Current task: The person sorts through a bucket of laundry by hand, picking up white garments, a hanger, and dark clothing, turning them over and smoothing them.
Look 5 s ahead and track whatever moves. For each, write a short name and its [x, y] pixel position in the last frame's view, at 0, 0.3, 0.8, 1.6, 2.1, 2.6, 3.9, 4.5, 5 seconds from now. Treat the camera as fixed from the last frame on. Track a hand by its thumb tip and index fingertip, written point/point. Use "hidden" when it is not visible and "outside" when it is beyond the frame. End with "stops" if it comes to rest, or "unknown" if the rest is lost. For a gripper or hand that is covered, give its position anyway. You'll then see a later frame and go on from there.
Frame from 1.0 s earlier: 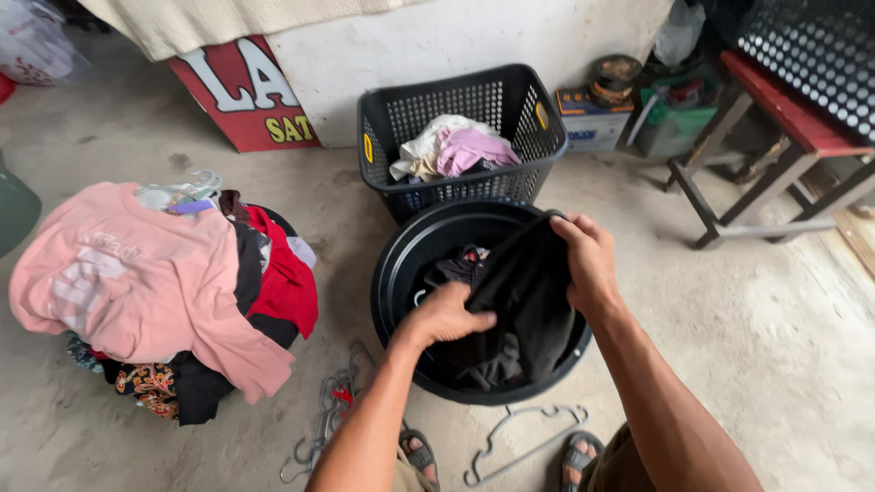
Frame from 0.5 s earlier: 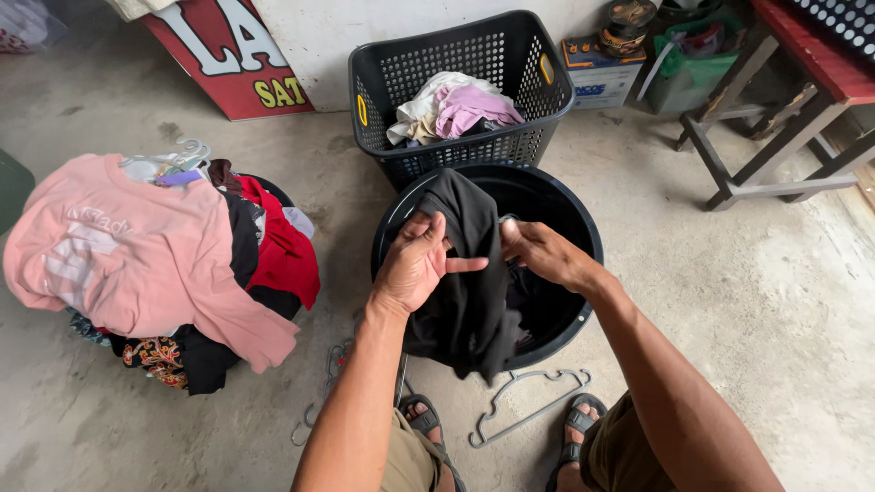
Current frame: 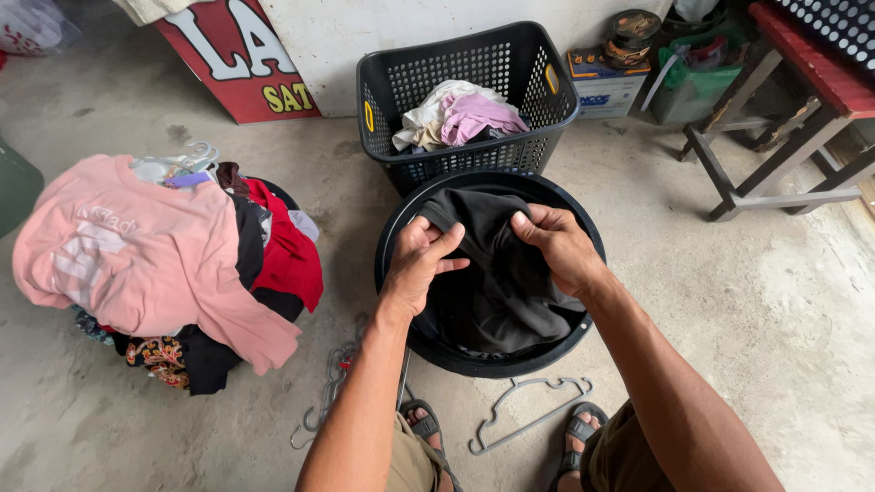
dark grey-black garment: [492, 273] [520, 299] [495, 288] [498, 317] [502, 313] [485, 312] stops
left hand: [460, 226]/[460, 220] [490, 254]/[487, 256] [457, 240]/[443, 246] [506, 263]/[498, 259] [487, 299]/[473, 281] [475, 263]/[458, 250] [470, 285]/[454, 273] [469, 284]/[455, 270] [468, 288]/[452, 278]
right hand: [516, 215]/[504, 225] [502, 228]/[498, 240] [498, 238]/[505, 246] [489, 307]/[479, 226] [494, 266]/[504, 237] [500, 239]/[503, 197] [630, 161]/[630, 174] [489, 210]/[548, 163] [645, 154]/[642, 168]

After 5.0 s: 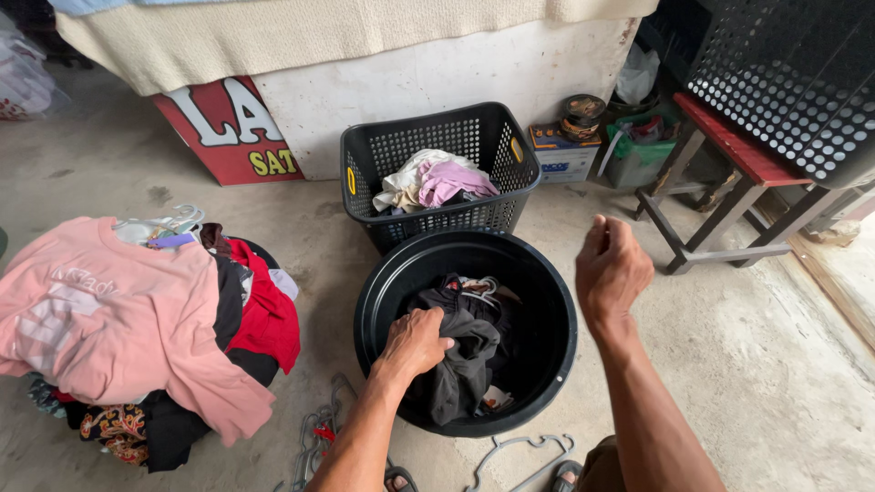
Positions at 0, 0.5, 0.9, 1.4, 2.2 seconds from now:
left hand: [448, 342]/[433, 333] [453, 341]/[438, 325] [454, 338]/[439, 324] [455, 341]/[440, 325] [438, 282]/[436, 271]
right hand: [598, 218]/[597, 229] [454, 286]/[463, 284] [618, 228]/[643, 227] [459, 289]/[477, 264] [465, 322]/[467, 294]

